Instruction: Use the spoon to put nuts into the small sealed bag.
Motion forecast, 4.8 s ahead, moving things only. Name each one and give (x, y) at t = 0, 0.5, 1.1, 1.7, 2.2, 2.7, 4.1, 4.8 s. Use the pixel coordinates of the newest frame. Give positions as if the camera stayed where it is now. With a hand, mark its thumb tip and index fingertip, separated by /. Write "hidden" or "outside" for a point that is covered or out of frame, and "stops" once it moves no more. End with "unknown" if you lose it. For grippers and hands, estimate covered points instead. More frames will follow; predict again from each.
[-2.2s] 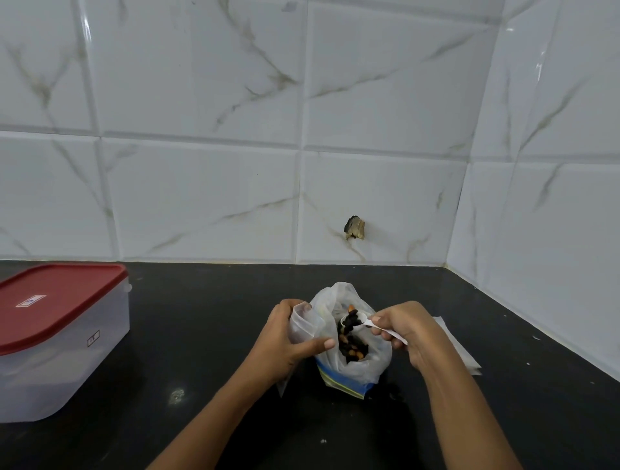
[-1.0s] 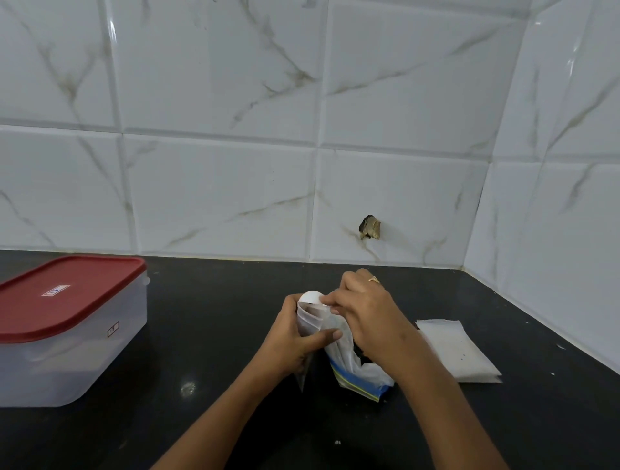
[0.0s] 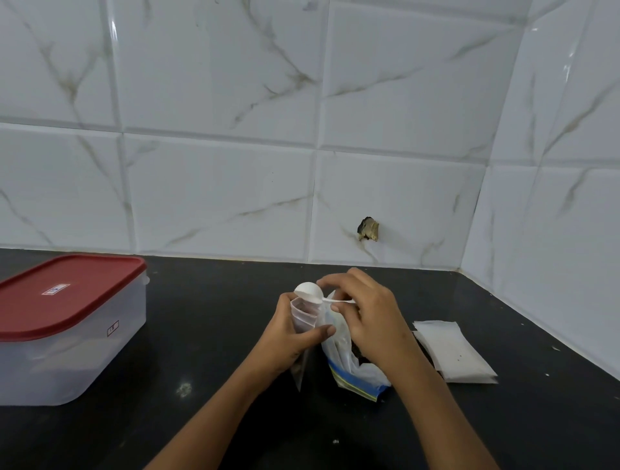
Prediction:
white plastic measuring spoon: (321, 298) (369, 297) hidden hidden hidden hidden (370, 338) (370, 338)
small clear zip bag: (304, 329) (302, 326) (294, 332) (301, 323) (304, 320) (300, 323) (203, 314) (205, 321)
left hand: (331, 323)/(314, 295) (333, 326)/(302, 290) (287, 291)/(293, 299) (300, 294)/(305, 299) (295, 290)/(303, 297) (287, 297)/(296, 316) (199, 307)/(175, 297) (374, 306)/(354, 291)
right hand: (336, 304)/(316, 289) (380, 300)/(373, 283) (313, 308)/(312, 304) (319, 298)/(319, 297) (324, 295)/(322, 295) (320, 298)/(310, 302) (227, 311)/(222, 299) (387, 297)/(370, 285)

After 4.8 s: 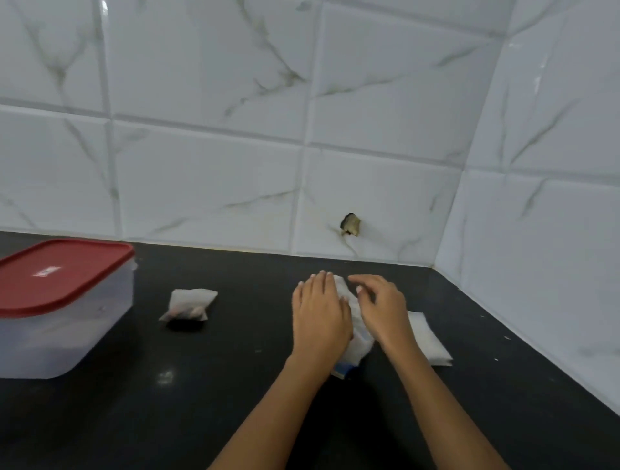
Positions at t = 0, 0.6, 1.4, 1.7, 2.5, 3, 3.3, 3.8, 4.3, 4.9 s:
white plastic measuring spoon: (343, 325) (343, 325) (343, 325) (343, 325) (343, 325) (343, 325) (343, 325) (343, 325) (344, 318) (363, 322)
small clear zip bag: hidden (407, 324) (419, 315) (407, 288) (338, 305) (337, 316) (336, 313) (335, 311) (292, 318) (294, 329)
left hand: (347, 295)/(332, 281) (409, 336)/(393, 329) (426, 329)/(399, 297) (430, 312)/(390, 262) (346, 324)/(344, 272) (367, 344)/(353, 301) (363, 346)/(349, 305) (352, 337)/(345, 305) (316, 319)/(299, 295) (311, 313)/(286, 295)
right hand: (361, 289)/(346, 277) (417, 325)/(421, 316) (442, 309)/(442, 291) (409, 292)/(412, 264) (359, 302)/(347, 298) (350, 314)/(343, 313) (347, 333)/(345, 330) (360, 324)/(328, 322) (348, 319)/(344, 302) (366, 308)/(356, 302)

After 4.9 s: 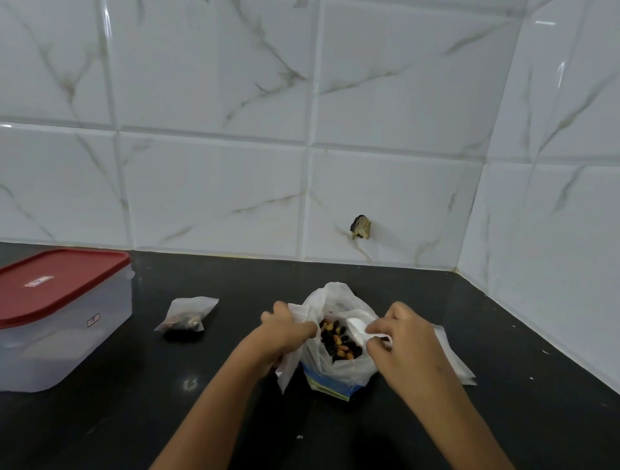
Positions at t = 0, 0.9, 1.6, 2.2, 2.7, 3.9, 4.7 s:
white plastic measuring spoon: (366, 334) (351, 334) (364, 338) (370, 333) (386, 312) (358, 320) (352, 325)
small clear zip bag: (294, 341) (298, 343) (314, 346) (303, 345) (321, 320) (290, 329) (299, 339)
left hand: (312, 323)/(286, 303) (311, 326)/(287, 304) (338, 323)/(320, 297) (340, 322)/(309, 302) (356, 341)/(325, 297) (314, 311)/(295, 292) (315, 327)/(301, 311)
right hand: (369, 318)/(359, 311) (359, 326)/(350, 331) (377, 332)/(356, 330) (377, 333)/(365, 333) (396, 318)/(378, 313) (369, 319)/(354, 312) (361, 321)/(347, 315)

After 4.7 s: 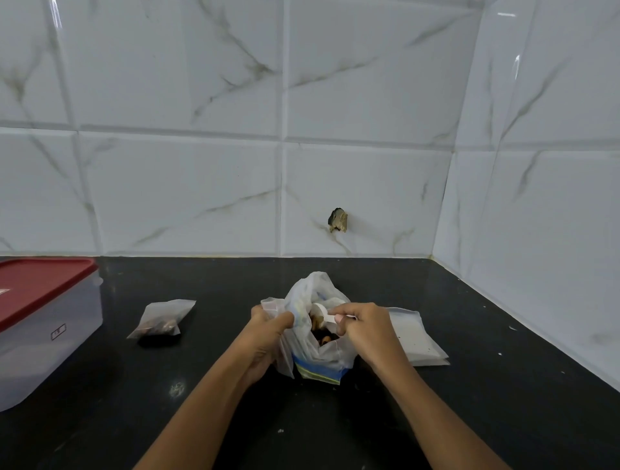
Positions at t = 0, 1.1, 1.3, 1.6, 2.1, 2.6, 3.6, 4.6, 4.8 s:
white plastic measuring spoon: (327, 316) (344, 314) (351, 306) (351, 290) (306, 296) (305, 290) (324, 314) (330, 319) (336, 315)
small clear zip bag: (280, 334) (274, 320) (287, 312) (294, 316) (291, 316) (288, 315) (272, 341) (283, 339) (280, 337)
left hand: (295, 321)/(281, 306) (304, 293)/(271, 274) (331, 309)/(299, 269) (330, 318)/(304, 285) (325, 314)/(304, 285) (324, 310)/(301, 275) (290, 324)/(271, 311) (301, 318)/(286, 298) (298, 316)/(280, 296)
right hand: (340, 312)/(326, 307) (355, 310)/(343, 314) (361, 307)/(352, 311) (367, 293)/(351, 288) (336, 303)/(311, 299) (341, 294)/(321, 286) (334, 315)/(322, 308) (344, 320)/(326, 321) (351, 317)/(336, 318)

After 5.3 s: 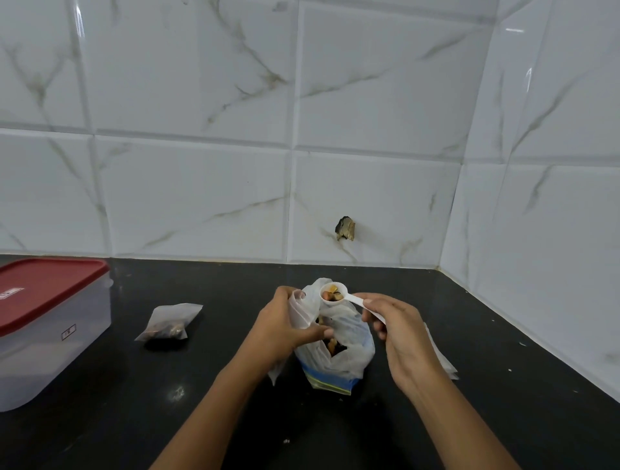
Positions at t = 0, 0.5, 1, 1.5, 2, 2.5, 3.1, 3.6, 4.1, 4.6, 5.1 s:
white plastic measuring spoon: (351, 298) (312, 305) (313, 286) (331, 330) (354, 338) stops
small clear zip bag: (300, 318) (298, 318) (296, 316) (282, 312) (228, 327) (217, 326) (213, 337) (232, 340) (233, 346) (230, 336) (230, 339)
left hand: (333, 324)/(306, 289) (330, 321)/(307, 289) (328, 317)/(304, 282) (312, 317)/(274, 278) (250, 341)/(230, 275) (200, 299)/(204, 295) (207, 293)/(207, 289) (228, 307)/(227, 309) (231, 307)/(231, 309) (221, 305)/(220, 308) (224, 304)/(225, 308)
right hand: (367, 304)/(351, 301) (338, 312)/(317, 300) (352, 300)/(326, 288) (339, 316)/(329, 317) (249, 296)/(243, 300) (257, 300)/(248, 305) (245, 300)/(245, 302) (241, 309)/(248, 285) (240, 311)/(246, 291) (255, 308)/(253, 311) (241, 306)/(242, 308)

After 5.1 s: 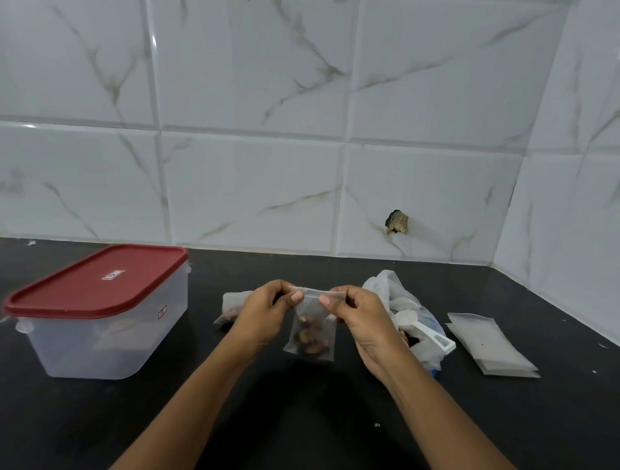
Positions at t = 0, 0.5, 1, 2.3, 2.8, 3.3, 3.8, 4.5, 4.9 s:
small clear zip bag: (313, 325) (312, 323) (316, 316) (264, 307) (239, 309) (246, 313) (237, 316) stops
left hand: (300, 292)/(303, 296) (302, 289)/(307, 291) (315, 292)/(317, 297) (241, 286)/(247, 289) (218, 289)/(219, 290) (231, 293)/(222, 269) (332, 287)/(315, 253) (463, 336)/(448, 289) (487, 330)/(458, 305)
right hand: (320, 294)/(321, 296) (314, 295)/(317, 293) (324, 290)/(326, 293) (276, 302)/(269, 294) (249, 309)/(251, 287) (265, 301)/(267, 277) (358, 285)/(348, 263) (496, 311)/(494, 297) (502, 319)/(495, 304)

